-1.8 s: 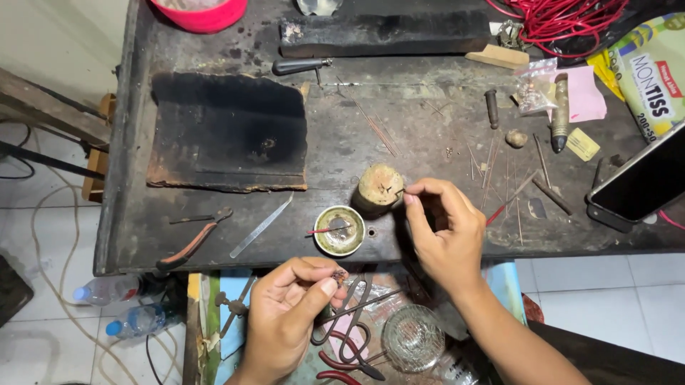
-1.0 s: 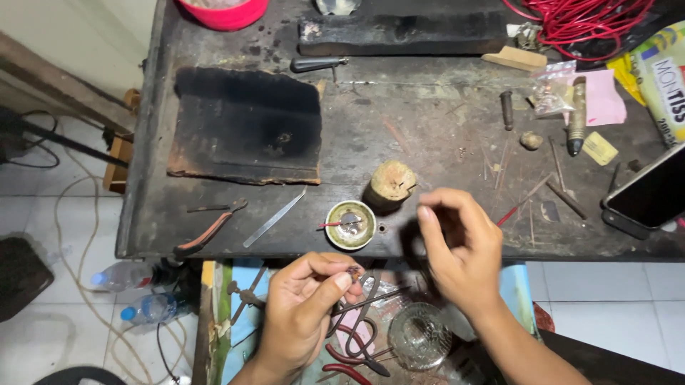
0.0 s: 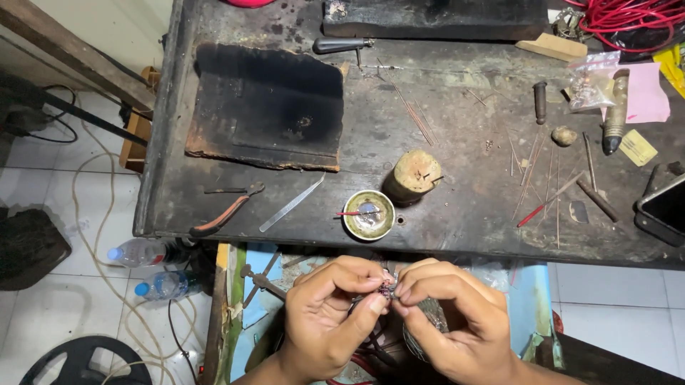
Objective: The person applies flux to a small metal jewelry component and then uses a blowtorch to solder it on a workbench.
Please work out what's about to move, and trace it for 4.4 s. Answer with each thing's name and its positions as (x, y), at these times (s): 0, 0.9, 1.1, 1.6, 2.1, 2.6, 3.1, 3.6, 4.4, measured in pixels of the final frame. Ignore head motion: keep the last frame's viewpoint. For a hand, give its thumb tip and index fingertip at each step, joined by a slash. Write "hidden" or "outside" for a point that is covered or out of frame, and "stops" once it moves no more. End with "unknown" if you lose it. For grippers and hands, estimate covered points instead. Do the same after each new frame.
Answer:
small copper jewelry component: (387, 289) (391, 298) (388, 297) (390, 302) (390, 302) (389, 306) (388, 304) (394, 288) (375, 267)
left hand: (379, 298)/(377, 291) (382, 304)/(378, 299) (378, 304)/(377, 299) (382, 308)/(377, 305) (382, 308)/(377, 305) (381, 307)/(382, 297) (380, 307)/(384, 297) (377, 299)/(380, 290) (365, 274)/(370, 259)
right hand: (399, 304)/(405, 300) (395, 316)/(408, 311) (401, 314)/(405, 310) (401, 311)/(415, 306) (402, 311)/(412, 302) (403, 311)/(413, 304) (400, 308)/(410, 302) (413, 294)/(422, 283) (459, 255)/(455, 251)

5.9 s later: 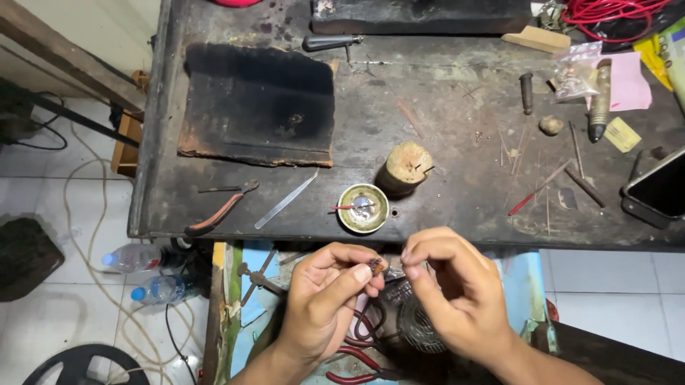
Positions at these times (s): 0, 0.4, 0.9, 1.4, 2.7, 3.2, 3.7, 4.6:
left hand: (368, 272)/(372, 260) (370, 274)/(373, 262) (371, 271)/(372, 259) (373, 268)/(373, 256) (367, 265)/(367, 257) (366, 265)/(366, 256) (365, 267)/(363, 261) (366, 265)/(363, 273)
right hand: (411, 265)/(410, 264) (403, 276)/(393, 273) (394, 278)/(415, 273) (394, 273)/(416, 270) (379, 274)/(387, 269) stops

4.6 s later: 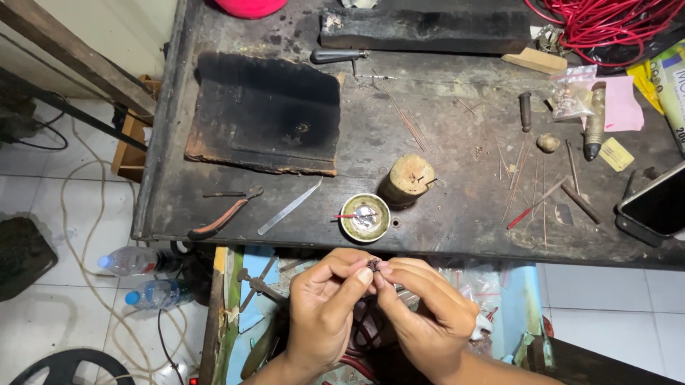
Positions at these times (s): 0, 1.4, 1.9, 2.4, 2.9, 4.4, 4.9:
small copper jewelry component: (375, 264) (434, 232) (434, 243) (432, 252) (433, 254) (439, 242) (449, 236)
left hand: (368, 273)/(366, 281) (425, 236)/(422, 227) (415, 253)/(420, 240) (410, 268)/(419, 254) (409, 270)/(420, 255) (415, 262)/(426, 241) (431, 250)/(436, 233)
right hand: (377, 280)/(385, 275) (431, 239)/(441, 229) (435, 248)/(445, 237) (431, 258)/(442, 245) (434, 261)/(442, 247) (440, 245)/(451, 236) (442, 239)/(461, 228)

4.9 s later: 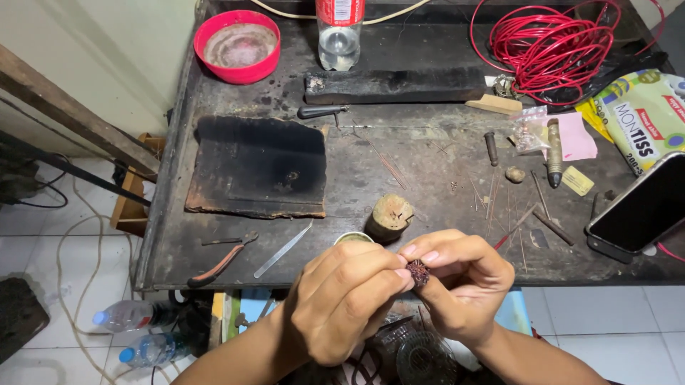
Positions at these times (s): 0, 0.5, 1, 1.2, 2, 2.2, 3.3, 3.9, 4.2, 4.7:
small copper jewelry component: (417, 273) (415, 267) (407, 260) (417, 257) (430, 258) (436, 260) (424, 251) (425, 250) (433, 260) (435, 266)
left hand: (398, 286)/(401, 271) (396, 281)/(400, 264) (386, 262)/(392, 254) (370, 242)/(365, 218) (367, 278)/(346, 249) (361, 275)/(338, 231) (328, 265)/(330, 264) (329, 265)/(330, 264) (330, 265)/(331, 264) (350, 276)/(349, 269)
right hand: (416, 275)/(431, 264) (416, 271)/(429, 260) (413, 268)/(422, 259) (416, 261)/(439, 246) (434, 261)/(446, 253) (435, 259)/(453, 255) (427, 253)/(455, 243) (428, 253)/(440, 248) (434, 261)/(446, 252) (434, 267)/(447, 260)

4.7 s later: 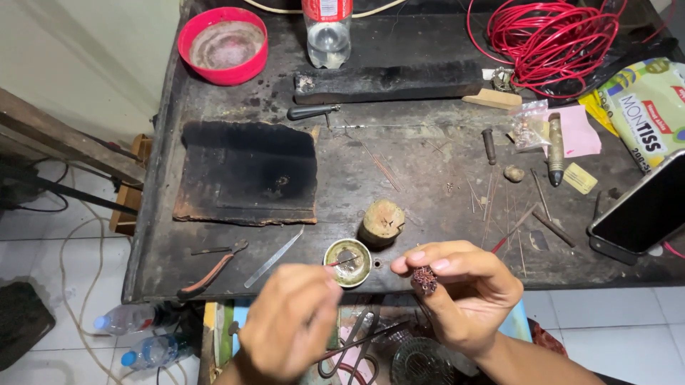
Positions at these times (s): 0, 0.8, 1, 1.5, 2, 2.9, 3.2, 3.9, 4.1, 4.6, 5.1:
small copper jewelry component: (424, 280) (420, 310) (420, 313) (417, 313) (415, 310) (416, 261) (415, 259) (392, 277) (389, 270) (394, 262) (391, 261)
thin red-handled flux brush: (342, 262) (342, 262) (342, 262) (342, 262) (342, 262) (342, 262) (339, 263) (328, 253) (331, 247) (331, 245) (328, 251)
left hand: (335, 291)/(334, 284) (392, 341)/(406, 313) (390, 348)/(407, 317) (390, 346)/(403, 316) (390, 338)/(401, 316) (323, 284)/(311, 260) (317, 275)/(317, 263) (320, 272)/(320, 267) (322, 273)/(324, 270) stops
right hand: (424, 281)/(436, 274) (427, 308)/(428, 294) (428, 309)/(430, 296) (423, 306)/(426, 296) (423, 304)/(424, 295) (417, 266)/(450, 250) (415, 261)/(448, 249) (394, 287)/(397, 269) (388, 280)/(389, 258) (395, 272)/(399, 255) (395, 271)/(396, 253)

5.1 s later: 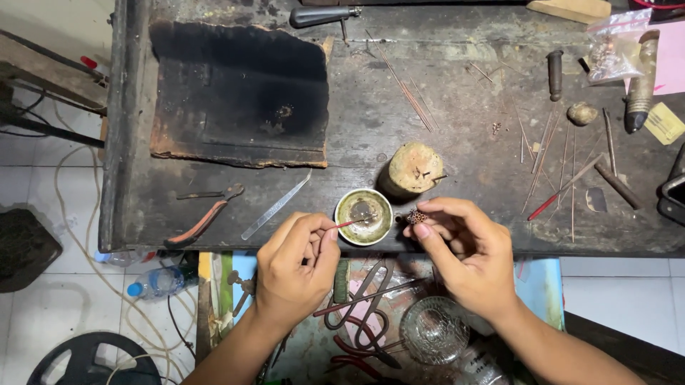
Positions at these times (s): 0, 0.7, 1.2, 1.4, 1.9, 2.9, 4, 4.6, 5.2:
small copper jewelry component: (416, 218) (414, 220) (415, 221) (415, 218) (413, 220) (409, 223) (407, 257) (407, 265) (407, 266)
thin red-handled flux brush: (350, 224) (352, 227) (353, 231) (355, 228) (350, 229) (356, 229) (365, 279) (375, 272) (375, 274)
left hand: (331, 230)/(334, 232) (329, 229)/(332, 233) (329, 231)/(332, 237) (330, 230)/(333, 238) (330, 231)/(333, 237) (330, 233)/(334, 237) (331, 282)/(332, 279) (338, 277)/(340, 277) (341, 280)/(344, 278)
right hand: (420, 230)/(423, 210) (412, 231)/(416, 212) (416, 230)/(414, 216) (415, 232)/(419, 208) (415, 229)/(418, 215) (411, 233)/(413, 216) (417, 253)/(408, 243) (422, 260)/(401, 249) (423, 261)/(400, 248)

